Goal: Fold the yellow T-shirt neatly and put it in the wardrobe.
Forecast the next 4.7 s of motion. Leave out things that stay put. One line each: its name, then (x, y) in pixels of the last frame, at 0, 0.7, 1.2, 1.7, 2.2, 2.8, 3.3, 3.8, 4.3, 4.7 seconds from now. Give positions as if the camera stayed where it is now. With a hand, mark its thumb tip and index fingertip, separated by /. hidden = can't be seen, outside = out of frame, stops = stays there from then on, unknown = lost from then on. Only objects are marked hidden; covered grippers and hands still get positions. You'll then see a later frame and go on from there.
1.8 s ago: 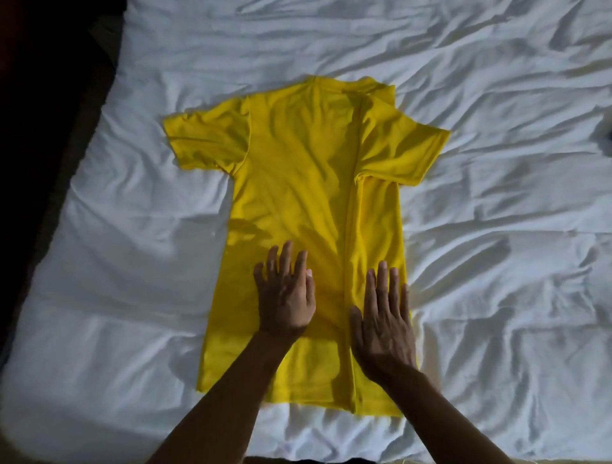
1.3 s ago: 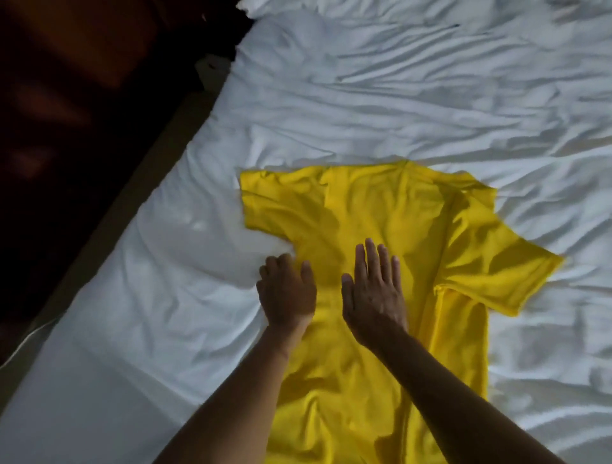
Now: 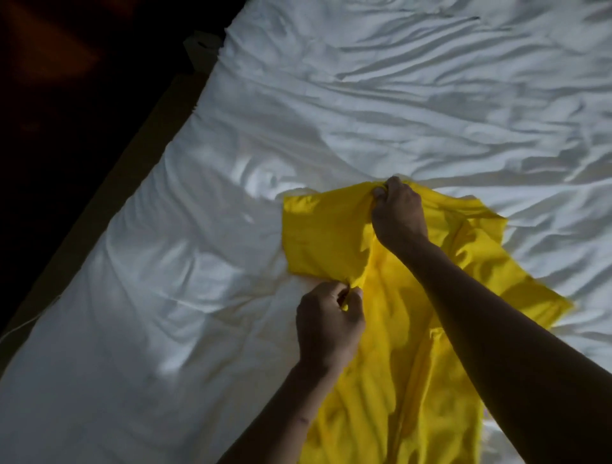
yellow T-shirt: (402, 335) (400, 388) (392, 437) (391, 452) (392, 448) (398, 447) (399, 390) (404, 355) stops
left hand: (357, 288)/(350, 298) (313, 457)/(304, 427) outside outside outside outside (330, 297)/(325, 272) (350, 245)/(338, 215) (364, 253)/(348, 246) (376, 274)/(364, 267)
right hand: (383, 189)/(383, 193) (347, 343)/(368, 347) outside outside outside outside (366, 323)/(372, 292) (399, 305)/(394, 323) (367, 288)/(363, 310) (397, 300)/(404, 303)

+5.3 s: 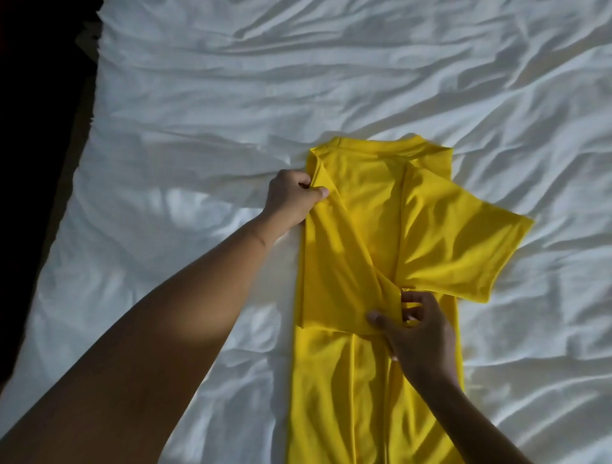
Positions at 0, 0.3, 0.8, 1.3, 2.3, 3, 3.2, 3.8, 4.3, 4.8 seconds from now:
yellow T-shirt: (378, 320) (372, 319) (361, 316) (367, 330) (368, 320) (368, 320) (368, 320) (373, 337) (372, 328) (374, 285)
left hand: (327, 190)/(312, 195) (398, 223)/(396, 215) (466, 297)/(461, 281) (361, 307)/(372, 291) (371, 307)/(356, 269) outside outside outside outside (323, 259)/(315, 267)
right hand: (371, 309)/(399, 297) (490, 257)/(497, 260) (512, 206)/(515, 221) (457, 297)/(460, 308) (410, 312)/(427, 270) outside outside outside outside (465, 273)/(443, 250)

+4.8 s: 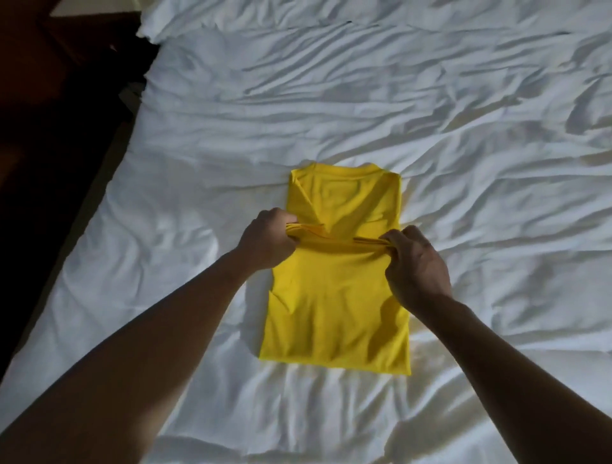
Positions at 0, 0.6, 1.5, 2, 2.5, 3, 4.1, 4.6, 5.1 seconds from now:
yellow T-shirt: (339, 277) (343, 257) (343, 244) (343, 244) (343, 244) (337, 244) (188, 246) (200, 247) (180, 292)
left hand: (292, 242)/(285, 244) (307, 182)/(296, 175) (335, 206)/(333, 183) (323, 269)/(315, 241) (328, 250)/(321, 239) (395, 229)/(385, 221) (144, 216)/(146, 220) (146, 252)/(144, 268) (104, 296)/(107, 307)
right hand: (398, 252)/(382, 236) (390, 177)/(389, 173) (354, 210)/(359, 183) (348, 271)/(360, 244) (384, 280)/(414, 271) (389, 281)/(398, 292) (107, 270)/(122, 265) (226, 259)/(249, 277) (217, 306)/(234, 309)

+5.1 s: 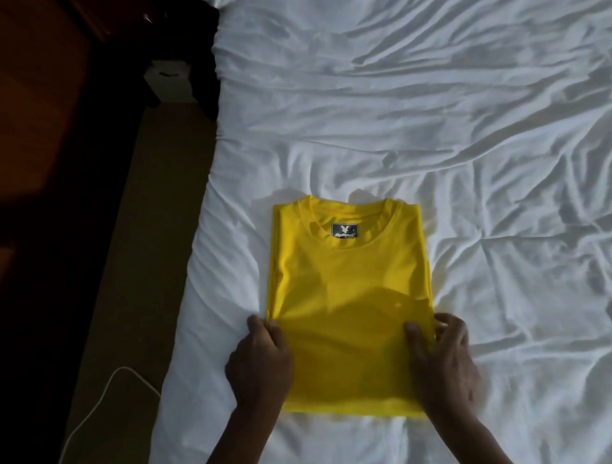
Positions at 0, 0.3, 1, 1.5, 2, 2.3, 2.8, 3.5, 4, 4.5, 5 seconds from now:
yellow T-shirt: (350, 306) (350, 307) (350, 307) (353, 302) (485, 101) hidden hidden hidden hidden hidden hidden
left hand: (267, 319)/(267, 331) (330, 300)/(320, 264) (292, 251)/(265, 227) (286, 214)/(284, 230) outside/(182, 26) unknown
right hand: (416, 322)/(435, 324) (356, 312)/(361, 274) (377, 255)/(399, 221) (412, 219)/(415, 235) outside unknown

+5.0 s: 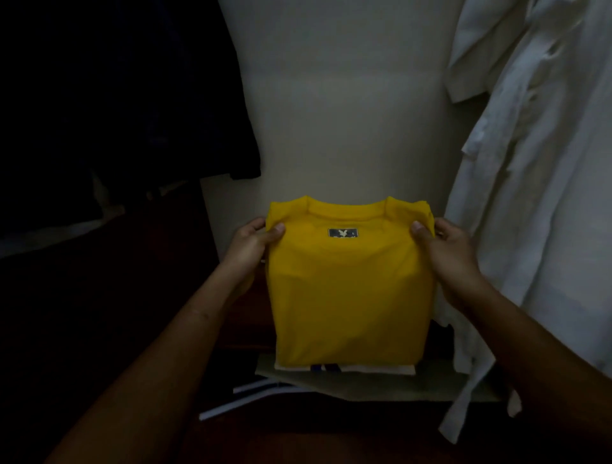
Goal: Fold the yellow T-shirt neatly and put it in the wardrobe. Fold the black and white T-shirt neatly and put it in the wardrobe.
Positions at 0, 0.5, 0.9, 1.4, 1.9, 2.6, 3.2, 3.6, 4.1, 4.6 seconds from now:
yellow T-shirt: (349, 285) (343, 302) (345, 310) (342, 295) (340, 285) (340, 285) (340, 285) hidden hidden hidden
left hand: (284, 224)/(283, 219) (299, 239)/(300, 241) (303, 255)/(299, 256) (298, 264)/(296, 270) (304, 270)/(292, 261) (348, 297)/(341, 275) outside unknown
right hand: (415, 222)/(410, 222) (378, 239)/(377, 243) (377, 253)/(380, 255) (369, 256)/(378, 268) (361, 267)/(378, 262) (387, 298)/(396, 279) unknown

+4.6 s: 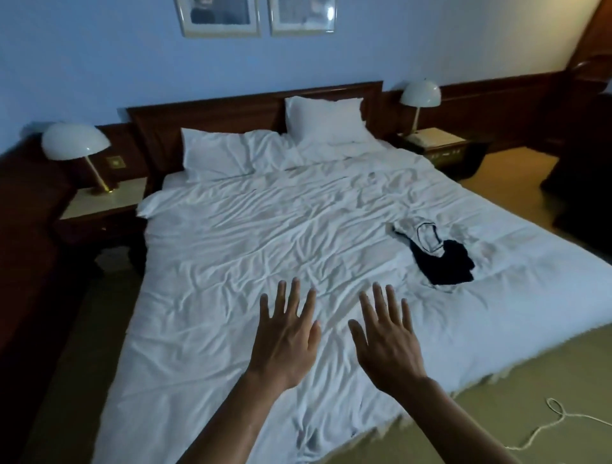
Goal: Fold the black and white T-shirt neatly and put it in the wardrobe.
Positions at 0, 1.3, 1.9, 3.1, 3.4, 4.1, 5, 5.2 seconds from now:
black and white T-shirt: (438, 253) (438, 253) (436, 255) (394, 161) (353, 179) (371, 157) (332, 179) (324, 189)
left hand: (317, 323)/(311, 295) (431, 224)/(429, 219) (418, 235)/(416, 235) (373, 102)/(370, 108) (319, 117)/(325, 115) (341, 108)/(345, 94) (273, 134)/(270, 147) (297, 138)/(301, 142)
right hand: (355, 321)/(365, 295) (451, 233)/(451, 234) (433, 222)/(434, 224) (393, 116)/(401, 118) (375, 136)/(385, 144) (355, 89)/(364, 99) (388, 107)/(386, 116) (332, 144)/(335, 142)

